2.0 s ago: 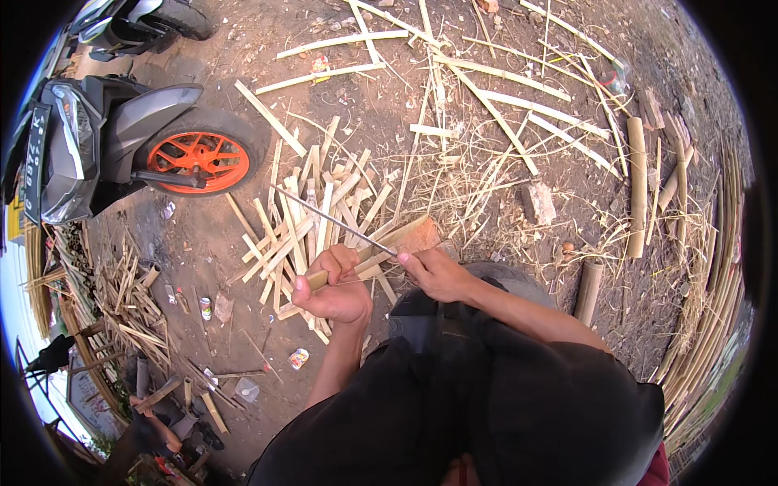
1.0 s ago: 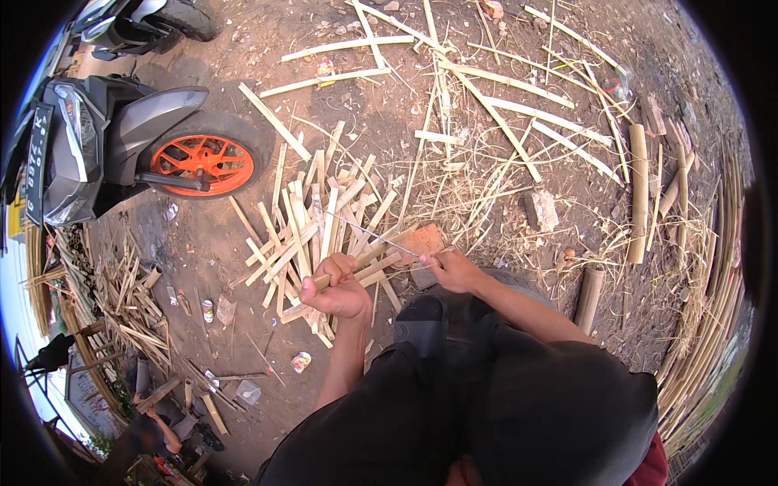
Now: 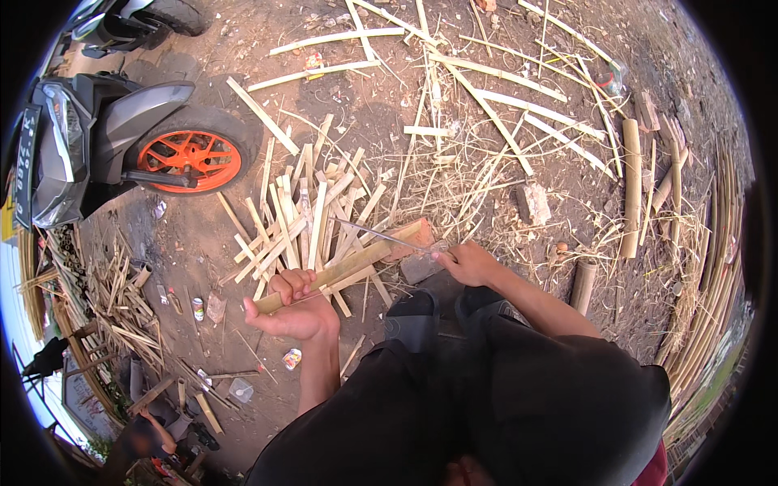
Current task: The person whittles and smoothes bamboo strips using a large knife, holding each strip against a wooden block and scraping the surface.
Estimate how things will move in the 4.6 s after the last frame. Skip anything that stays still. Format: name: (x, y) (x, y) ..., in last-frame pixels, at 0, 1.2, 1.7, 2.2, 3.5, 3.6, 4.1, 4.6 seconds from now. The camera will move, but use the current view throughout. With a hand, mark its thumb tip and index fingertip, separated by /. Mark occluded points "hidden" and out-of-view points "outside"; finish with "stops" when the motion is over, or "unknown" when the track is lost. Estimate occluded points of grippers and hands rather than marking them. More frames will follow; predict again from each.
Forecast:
large knife: (391, 239) (355, 237) (434, 241) (437, 238) (427, 237) (386, 247) (430, 236) (431, 241)
short bamboo strip: (334, 272) (348, 273) (353, 272) (356, 271) (360, 278) stops
left hand: (242, 300)/(286, 304) (260, 294)/(303, 300) (270, 293)/(310, 300) (271, 308)/(312, 310) (301, 323)/(331, 322) (297, 320)/(329, 317) (306, 320)/(332, 317) (310, 323)/(333, 317)
right hand: (435, 255)/(456, 267) (408, 256)/(416, 267) (450, 240)/(467, 254) (460, 245)/(480, 256) (462, 249)/(483, 259) (435, 257)/(455, 267) (465, 249)/(483, 264) (471, 255)/(489, 266)

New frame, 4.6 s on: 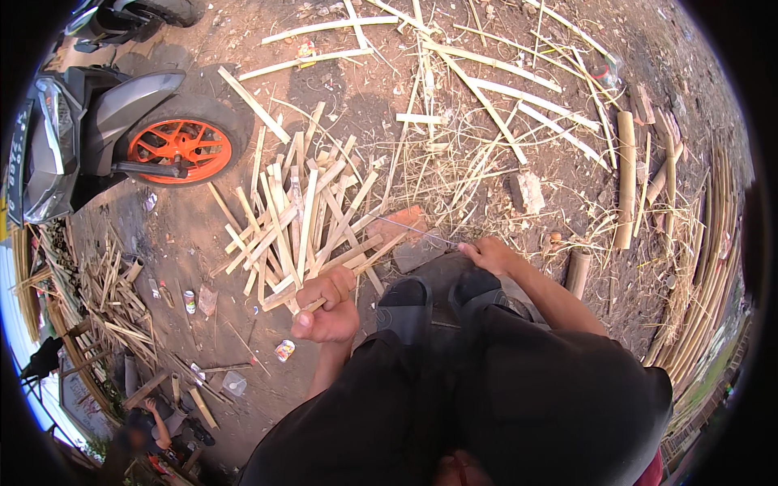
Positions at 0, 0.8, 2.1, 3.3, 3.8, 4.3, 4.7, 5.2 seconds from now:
large knife: (423, 232) (408, 238) (384, 161) (393, 190) (353, 221) (396, 211) (425, 211) (456, 237)
short bamboo strip: (356, 270) (340, 259) (354, 229) (357, 246) (351, 248) (350, 241) (339, 245) (332, 242)
left hand: (301, 313)/(325, 308) (255, 286)/(301, 288) (333, 247)/(320, 234) (314, 273)/(323, 279) (293, 258)/(312, 283) (284, 249)/(305, 273) (255, 252)/(278, 271) (225, 271)/(247, 287)
right hand: (463, 246)/(481, 258) (442, 248)/(460, 253) (413, 237)/(423, 229) (421, 233)/(434, 260) (404, 262)/(418, 272) (424, 239)/(442, 255) (438, 237)/(457, 252) (476, 235)/(493, 247)

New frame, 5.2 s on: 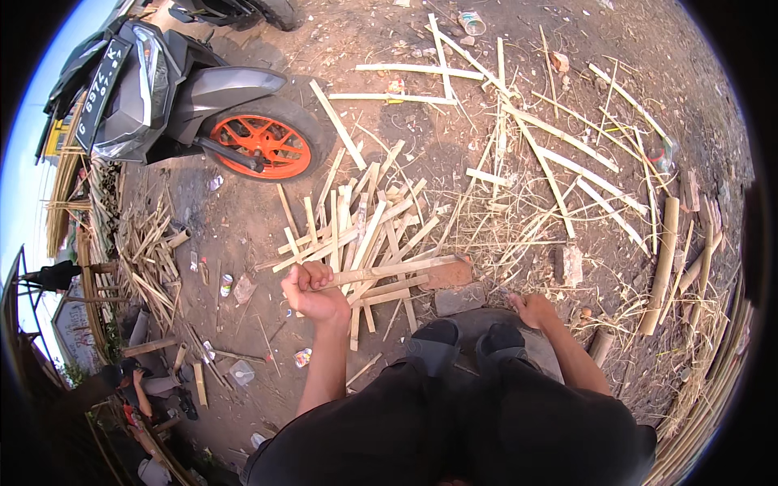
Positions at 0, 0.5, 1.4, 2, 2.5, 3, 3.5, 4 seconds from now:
large knife: (498, 287) (543, 290) (553, 272) (529, 263) stops
long bamboo strip: (548, 174) (548, 174) (548, 174) (521, 180) (514, 176) (545, 119) (500, 150) (432, 204)
left hand: (289, 268)/(304, 288) (311, 366)/(320, 365) (355, 349)/(347, 347) (392, 372)/(382, 367) (391, 391)/(386, 390) (382, 361)/(379, 361) (381, 141)/(407, 131) (367, 138)/(393, 119)
right hand: (514, 295)/(527, 310) (551, 298)/(557, 310) (560, 320)/(569, 311) (514, 240)/(534, 231) (515, 240)/(527, 232) (522, 203)/(526, 200) (497, 270)/(488, 257) (489, 287)/(477, 282)

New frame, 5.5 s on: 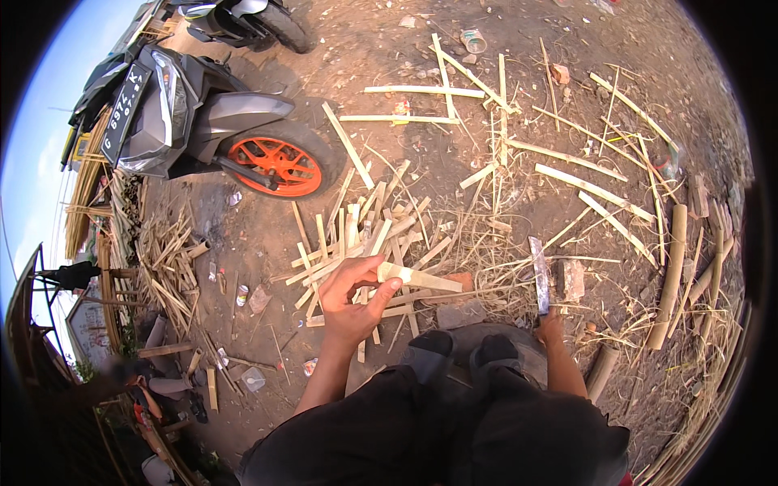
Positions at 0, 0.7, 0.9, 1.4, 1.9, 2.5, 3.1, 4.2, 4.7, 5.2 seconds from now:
large knife: (541, 282) (543, 282) (538, 275) (402, 219) (324, 241) (422, 197) (552, 199) (385, 263) (396, 246) (395, 254)
long bamboo strip: (416, 278) (411, 286) (411, 290) (422, 280) (415, 281) (440, 271) (409, 211) (453, 251) (454, 247) (448, 251)
left hand: (393, 282)/(378, 257) (387, 288)/(380, 265) (386, 293)/(384, 272) (387, 267)/(385, 267) (377, 266)/(378, 293) (415, 262)/(415, 256) (336, 310)/(336, 276) (411, 292)/(412, 289) (415, 285)/(417, 282) (411, 286)/(412, 287)
right hand: (538, 327)/(553, 311) (541, 327)/(557, 317) (539, 318)/(550, 313) (469, 279)/(469, 311) (431, 306)/(439, 325) (484, 265)/(479, 299) (528, 245)/(528, 261) (440, 305)/(451, 312) (446, 297)/(455, 305) (449, 297)/(464, 303)

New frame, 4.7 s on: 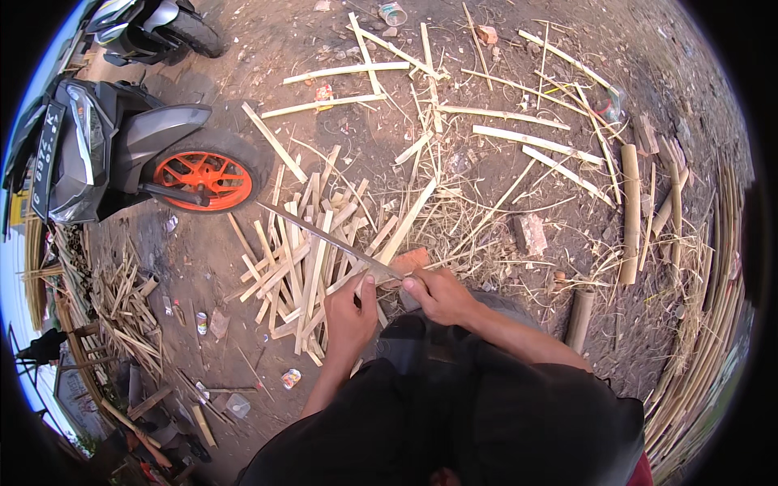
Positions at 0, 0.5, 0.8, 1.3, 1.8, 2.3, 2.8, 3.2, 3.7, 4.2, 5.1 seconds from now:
large knife: (340, 244) (345, 252) (360, 237) (402, 227) (423, 234) (452, 215) (460, 220) (425, 216) (434, 213) (477, 210) (379, 207)
long bamboo strip: (402, 230) (397, 234) (397, 226) (401, 223) (390, 245) (414, 221) (411, 217) (419, 216) (422, 213) stops
left hand: (371, 278)/(372, 274) (366, 280)/(367, 281) (364, 274)/(366, 273) (372, 273)/(373, 273) (354, 265)/(355, 269) (382, 234)/(380, 241) (384, 218)/(380, 224) (393, 233)/(388, 242) (402, 225)/(396, 232) (400, 220)/(396, 219) (407, 248)/(398, 239)
right hand: (406, 283)/(416, 288) (408, 281)/(425, 283) (412, 274)/(428, 280) (436, 262)/(453, 265) (448, 255)/(465, 263) (464, 241)/(474, 259) (474, 232)/(487, 251) (459, 255)/(469, 265) (468, 250)/(477, 265) (491, 235)/(493, 261) (440, 262)/(440, 271)

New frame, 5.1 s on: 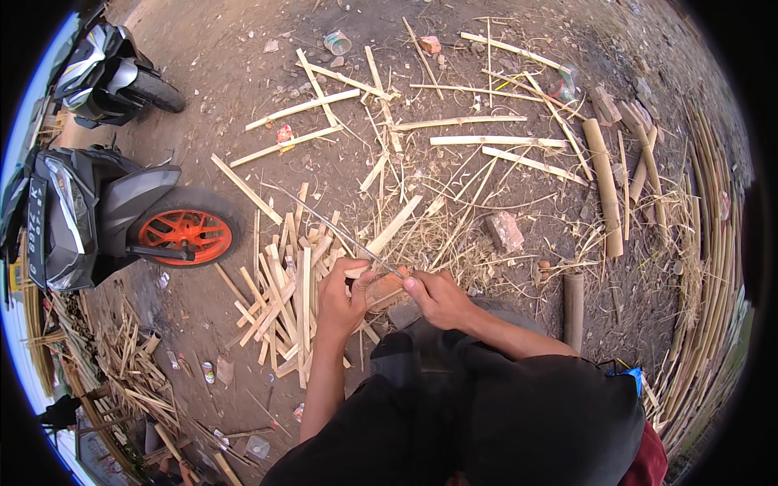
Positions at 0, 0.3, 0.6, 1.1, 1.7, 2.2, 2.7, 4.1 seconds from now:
large knife: (344, 237) (330, 248) (338, 240) (343, 233) (336, 224) (358, 201) (369, 151) (442, 189)
long bamboo strip: (388, 233) (378, 236) (385, 231) (385, 228) (368, 239) (388, 226) (389, 209) (264, 220)
left hand: (374, 272)/(365, 265) (355, 274)/(350, 272) (364, 263)/(355, 262) (358, 260)/(349, 252) (339, 256)/(339, 247) (352, 230)/(363, 220) (358, 210)/(368, 201) (301, 207)/(298, 188)
right hand: (410, 279)/(415, 287) (391, 284)/(400, 284) (398, 282)/(413, 284) (399, 275)/(415, 285) (406, 270)/(414, 285) (414, 247)/(426, 273) (429, 216)/(430, 244) (478, 234)/(467, 274)

